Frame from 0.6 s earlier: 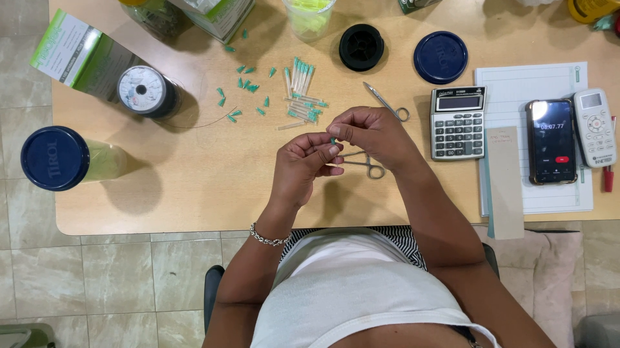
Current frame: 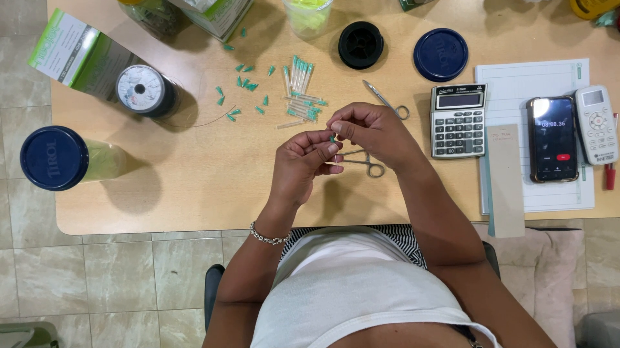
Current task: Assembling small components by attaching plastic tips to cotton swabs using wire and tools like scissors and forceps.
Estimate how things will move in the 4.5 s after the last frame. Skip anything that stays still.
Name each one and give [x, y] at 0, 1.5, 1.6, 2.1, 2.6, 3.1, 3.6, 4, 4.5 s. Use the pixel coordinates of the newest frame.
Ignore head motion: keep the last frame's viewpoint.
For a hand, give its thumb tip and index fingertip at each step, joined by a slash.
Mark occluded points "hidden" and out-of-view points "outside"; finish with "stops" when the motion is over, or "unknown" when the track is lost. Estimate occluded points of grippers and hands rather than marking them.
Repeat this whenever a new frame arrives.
long steel forceps: [347, 160] [344, 159] [345, 159] [348, 163] [349, 163] [351, 164] [329, 164] [331, 159] [335, 159]
needle with green plastic hub: [334, 140] [281, 120] [282, 119] [288, 116] [289, 116] [290, 114] [312, 115] [317, 114] [320, 116]
left hand: [336, 146]/[334, 136] [274, 120]/[269, 116] [274, 119]/[269, 116] [279, 120]/[275, 117] [281, 120]/[276, 118] [281, 120]/[275, 118] [304, 120]/[296, 119] [308, 121]/[302, 116] [311, 122]/[312, 122]
right hand: [328, 127]/[327, 124] [381, 171]/[373, 155] [384, 174]/[376, 157] [386, 175]/[376, 153] [388, 172]/[386, 158] [352, 216]/[360, 184] [331, 211]/[331, 194] [329, 201]/[338, 194] [332, 201]/[344, 194]

